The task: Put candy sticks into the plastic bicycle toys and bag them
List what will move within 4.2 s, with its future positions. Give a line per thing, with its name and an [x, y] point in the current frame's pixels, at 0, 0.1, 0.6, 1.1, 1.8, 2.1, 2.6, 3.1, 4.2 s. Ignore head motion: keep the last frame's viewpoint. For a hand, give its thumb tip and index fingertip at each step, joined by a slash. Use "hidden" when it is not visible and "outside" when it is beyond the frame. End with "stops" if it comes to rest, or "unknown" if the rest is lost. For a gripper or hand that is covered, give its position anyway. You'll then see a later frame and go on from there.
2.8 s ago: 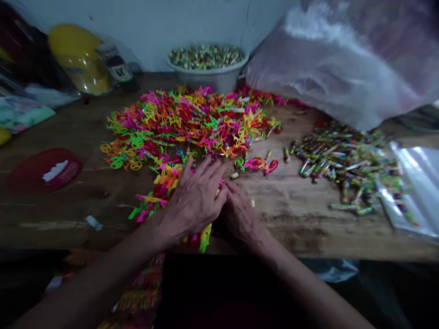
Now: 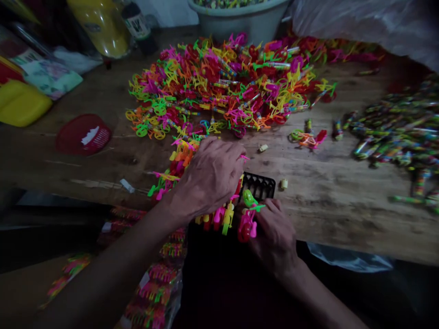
pink toy bicycle with green handlebars: [248, 218] [247, 216] [241, 200] [239, 207] [237, 216] stops
orange toy bicycle with pink handlebars: [308, 139] [308, 139] [308, 139] [308, 139] [316, 135] [318, 165] [261, 174] [254, 171] [252, 164]
left hand: [242, 161]/[245, 159] [243, 160]/[247, 157] [257, 194]/[255, 145] [243, 191]/[259, 149] [264, 193]/[259, 148] [259, 162]/[258, 149] [257, 159]/[259, 157] [256, 156]/[260, 158] [258, 162]/[261, 163]
right hand: [250, 217]/[252, 231] [248, 217]/[247, 229] [247, 216]/[241, 217] [278, 201]/[270, 206] [327, 141]/[322, 143] [315, 171]/[313, 168] [260, 182]/[251, 181] [253, 179]/[246, 179] [297, 109]/[291, 108]

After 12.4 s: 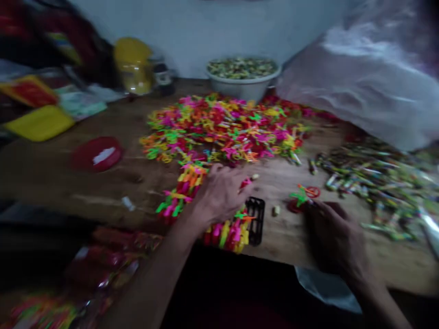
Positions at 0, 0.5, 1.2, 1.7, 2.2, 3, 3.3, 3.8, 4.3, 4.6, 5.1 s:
green toy bicycle with red wheels: [303, 197] [304, 208] [319, 232] [264, 195] [255, 201] [259, 184] stops
orange toy bicycle with red wheels: hidden hidden hidden hidden hidden hidden [277, 160] [284, 190] [292, 189] [291, 211] [266, 232]
left hand: [256, 185]/[253, 185] [259, 185]/[255, 183] [269, 188]/[259, 172] [259, 179]/[252, 186] [262, 180]/[259, 184] [265, 187]/[263, 184] [265, 186]/[259, 186] [264, 185]/[260, 183] stops
right hand: [318, 214]/[315, 207] [314, 218]/[309, 210] [304, 239]/[301, 223] [262, 204]/[258, 205] [256, 203]/[251, 205] [257, 160]/[255, 157] [291, 170]/[284, 168] [297, 179]/[287, 174] [305, 196]/[297, 194] [297, 226]/[292, 219] [265, 240]/[260, 242]

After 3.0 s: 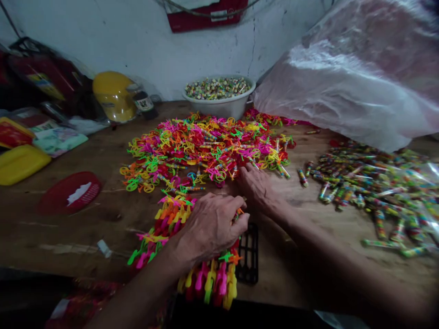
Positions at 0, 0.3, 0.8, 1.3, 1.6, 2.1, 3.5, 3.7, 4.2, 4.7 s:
orange toy bicycle with red wheels: hidden [258, 179] [271, 211] [277, 211] [276, 243] [252, 273] [239, 287] stops
yellow toy bicycle with candy stick: hidden hidden hidden hidden hidden hidden [285, 163] [289, 212] [285, 225] [253, 224]
left hand: [245, 215]/[245, 211] [245, 216]/[240, 213] [244, 213]/[242, 208] [245, 212]/[242, 204] [243, 214]/[241, 206] [244, 215]/[242, 207] [252, 254]/[258, 219] [259, 259]/[258, 219] [252, 229]/[255, 197] [245, 211]/[240, 212]
right hand: [240, 179]/[238, 176] [273, 190]/[267, 187] [282, 198]/[271, 193] [292, 218]/[284, 214] [286, 261]/[280, 251] [254, 283]/[248, 287] [302, 181]/[302, 193] [315, 227]/[313, 230] [297, 240]/[292, 233] [254, 234]/[251, 241]

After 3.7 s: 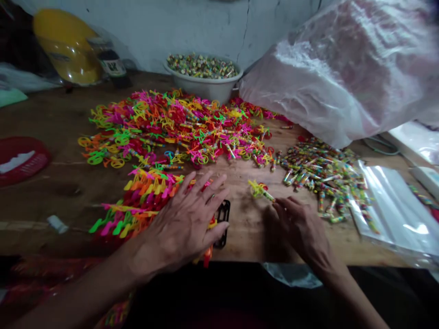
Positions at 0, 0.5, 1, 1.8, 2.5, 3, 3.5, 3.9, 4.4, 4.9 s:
yellow toy bicycle with candy stick: [258, 189] [253, 197] [226, 197] [239, 191] [246, 196] [222, 194] stops
left hand: [227, 223]/[230, 193] [224, 195]/[229, 171] [219, 185]/[216, 188] [210, 184]/[211, 190] [214, 184]/[210, 190] [214, 183]/[211, 189] [218, 183]/[216, 186] [227, 194]/[225, 190] [222, 192]/[227, 189] [227, 193]/[228, 184]
right hand: [276, 202]/[274, 205] [261, 211]/[258, 206] [226, 207]/[223, 212] [228, 204]/[221, 198] [232, 207]/[235, 206] [223, 207]/[221, 212] [221, 207]/[217, 211] [223, 208]/[216, 209] [229, 149]/[230, 152] [254, 201]/[252, 196]

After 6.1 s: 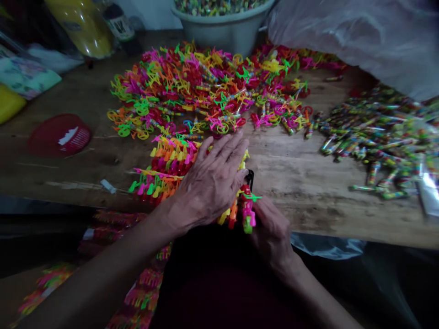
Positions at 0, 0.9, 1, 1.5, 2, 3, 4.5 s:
pink toy bicycle with red and green wheels: [248, 211] [246, 199] [247, 203] stops
pink toy bicycle with red and yellow wheels: [263, 120] [263, 120] [263, 120] [261, 116] [269, 154] [289, 164] hidden
left hand: [246, 172]/[250, 143] [250, 199]/[257, 178] [249, 199]/[264, 171] [246, 199]/[263, 167] [257, 197]/[266, 164] [248, 160]/[250, 157] [257, 165]/[258, 164]
right hand: [248, 211]/[243, 214] [250, 215]/[238, 210] [261, 203]/[247, 198] [264, 109]/[260, 114] [284, 153]/[278, 157] [290, 178]/[285, 176] [250, 180]/[242, 179]

